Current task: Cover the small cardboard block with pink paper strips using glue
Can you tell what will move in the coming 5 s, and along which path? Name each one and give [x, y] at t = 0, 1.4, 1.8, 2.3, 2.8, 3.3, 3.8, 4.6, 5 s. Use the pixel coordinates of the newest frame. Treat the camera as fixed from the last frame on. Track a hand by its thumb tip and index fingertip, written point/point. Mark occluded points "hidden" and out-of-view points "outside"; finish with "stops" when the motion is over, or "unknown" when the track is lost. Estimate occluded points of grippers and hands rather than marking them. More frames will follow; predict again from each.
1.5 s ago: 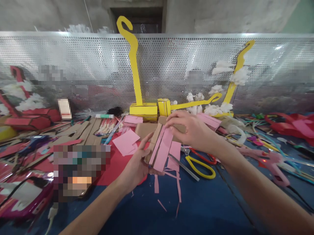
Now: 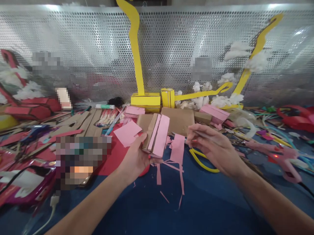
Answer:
small cardboard block partly covered in pink paper: [157, 135] [168, 152] stops
slim metal craft knife: [206, 138] [195, 156] [198, 156] [197, 156] [198, 156] [198, 153] [208, 144] [213, 136] [215, 135]
left hand: [148, 134]/[157, 134] [161, 142]/[170, 151] [161, 143]/[171, 149] [161, 142]/[170, 151] [161, 143]/[169, 150] [161, 142]/[169, 148] [161, 143]/[170, 149] [159, 142]/[169, 145] [159, 142]/[168, 150]
right hand: [197, 136]/[191, 131] [188, 154]/[182, 162] [191, 152]/[184, 161] [189, 154]/[183, 163] [190, 155]/[184, 164] [189, 151]/[183, 159] [197, 141]/[188, 145] [206, 133]/[197, 137] [206, 132]/[194, 137]

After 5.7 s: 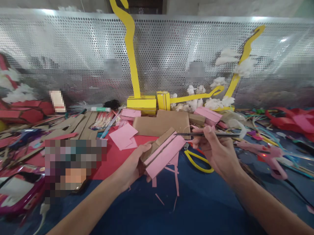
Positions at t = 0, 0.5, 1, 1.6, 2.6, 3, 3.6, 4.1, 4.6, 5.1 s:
small cardboard block partly covered in pink paper: [163, 153] [162, 153] [156, 146] [157, 146] [160, 146] [159, 146] [162, 149] [166, 156] stops
slim metal craft knife: [206, 134] [206, 135] [197, 145] [192, 142] [190, 139] [190, 143] [203, 141] [195, 143] [197, 145] [206, 138]
left hand: [152, 144]/[161, 149] [150, 144]/[160, 148] [147, 140]/[158, 144] [147, 141]/[159, 143] [148, 141]/[157, 144] [148, 142]/[157, 142] [154, 146]/[157, 140] [164, 153]/[166, 141] [156, 147]/[160, 140] [157, 147]/[161, 141]
right hand: [206, 129]/[194, 132] [205, 129]/[194, 130] [194, 142]/[186, 142] [191, 137]/[180, 137] [192, 134]/[183, 134] [191, 137]/[181, 137] [192, 136]/[185, 130] [181, 141]/[182, 143] [184, 139]/[182, 137] [197, 129]/[195, 141]

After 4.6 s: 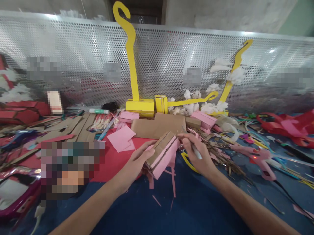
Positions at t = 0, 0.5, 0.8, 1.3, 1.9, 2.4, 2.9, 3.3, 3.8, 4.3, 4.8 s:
small cardboard block partly covered in pink paper: [162, 155] [163, 155] [161, 156] [156, 147] [153, 145] [155, 145] [154, 145] [153, 144] [155, 145] [157, 146] [157, 147]
slim metal craft knife: [193, 147] [201, 140] [191, 141] [198, 147] [184, 158] [183, 158] [183, 157] [184, 155] [180, 154] [184, 150] [193, 143]
left hand: [154, 149]/[157, 142] [155, 148]/[159, 143] [154, 148]/[158, 143] [146, 142]/[156, 145] [146, 141]/[152, 145] [148, 141]/[150, 141] [149, 143]/[149, 140] [148, 141]/[149, 140] [148, 142]/[150, 140] [149, 143]/[154, 149] [149, 144]/[156, 148]
right hand: [181, 141]/[179, 139] [193, 132]/[191, 144] [180, 140]/[181, 143] [194, 136]/[179, 134] [182, 151]/[176, 158] [179, 151]/[175, 162] [179, 151]/[175, 162] [183, 148]/[176, 155] [179, 148]/[173, 153] [184, 142]/[179, 148] [192, 134]/[186, 140]

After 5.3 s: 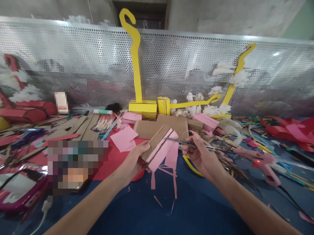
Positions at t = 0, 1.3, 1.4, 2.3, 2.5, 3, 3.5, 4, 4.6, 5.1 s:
small cardboard block partly covered in pink paper: [159, 148] [150, 142] [151, 143] [160, 156] [161, 158] [159, 160] [164, 164] [160, 164] [160, 159] [156, 161]
slim metal craft knife: [193, 146] [184, 142] [183, 142] [198, 145] [197, 145] [195, 146] [185, 145] [180, 150] [197, 139] [189, 156]
rectangular pink paper piece: [172, 157] [172, 157] [173, 155] [175, 159] [176, 160] [172, 160] [167, 158] [169, 164] [184, 151] [171, 163]
left hand: [151, 144]/[157, 145] [149, 144]/[152, 142] [149, 145]/[153, 143] [162, 165]/[163, 145] [164, 156]/[165, 146] [169, 175]/[163, 151] [165, 165]/[166, 156] [169, 171]/[170, 157] [156, 148]/[152, 141] [157, 145]/[158, 142]
right hand: [194, 136]/[188, 141] [176, 149]/[175, 137] [176, 149]/[174, 138] [180, 148]/[182, 142] [180, 150]/[181, 144] [179, 148]/[181, 144] [170, 164]/[167, 144] [171, 165]/[164, 154] [184, 148]/[187, 151] [173, 154]/[178, 160]

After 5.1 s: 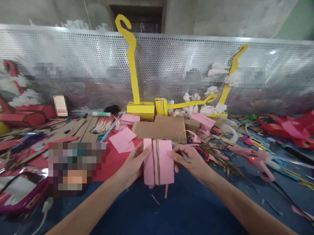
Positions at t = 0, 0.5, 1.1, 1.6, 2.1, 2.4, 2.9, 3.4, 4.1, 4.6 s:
small cardboard block partly covered in pink paper: [154, 161] [154, 162] [153, 162] [153, 161] [145, 154] [141, 154] [137, 154] stops
slim metal craft knife: [184, 155] [185, 155] [183, 156] [183, 158] [186, 155] [204, 172] [229, 184] [195, 187] [191, 192] [191, 194]
rectangular pink paper piece: [166, 162] [167, 162] [165, 163] [164, 162] [172, 162] [183, 175] [180, 179] stops
left hand: [153, 146]/[154, 143] [156, 152]/[157, 143] [163, 161]/[158, 146] [161, 158]/[156, 145] [151, 145]/[146, 137] [145, 145]/[141, 129] [180, 188]/[181, 177] [172, 183]/[179, 168] [172, 183]/[179, 167] [172, 183]/[180, 165]
right hand: [169, 154]/[174, 159] [170, 153]/[174, 159] [167, 156]/[172, 161] [167, 156]/[172, 160] [175, 152]/[179, 159] [194, 164]/[188, 162] [210, 171]/[205, 170] [188, 175]/[189, 182] [184, 178]/[181, 184] [184, 180]/[182, 189]

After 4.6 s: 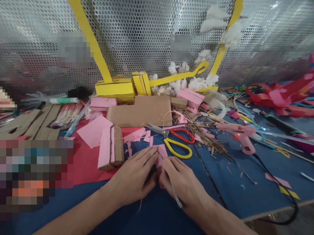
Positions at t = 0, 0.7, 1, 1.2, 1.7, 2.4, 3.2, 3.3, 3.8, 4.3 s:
slim metal craft knife: [172, 183] [174, 187] [175, 191] [177, 197] [178, 211] outside outside outside [176, 135] [171, 147]
left hand: [153, 173]/[162, 153] [152, 173]/[161, 153] [152, 172]/[161, 154] [152, 172]/[161, 155] [156, 173]/[161, 155] [160, 180]/[161, 158] [157, 173]/[162, 161] [156, 164]/[162, 156] [155, 151]/[154, 152] [150, 145]/[150, 150]
right hand: [165, 169]/[162, 179] [167, 172]/[166, 183] [168, 176]/[166, 187] [170, 179]/[170, 192] [172, 190]/[171, 204] [178, 214]/[178, 234] outside outside [167, 129]/[161, 132] [153, 145]/[156, 147]

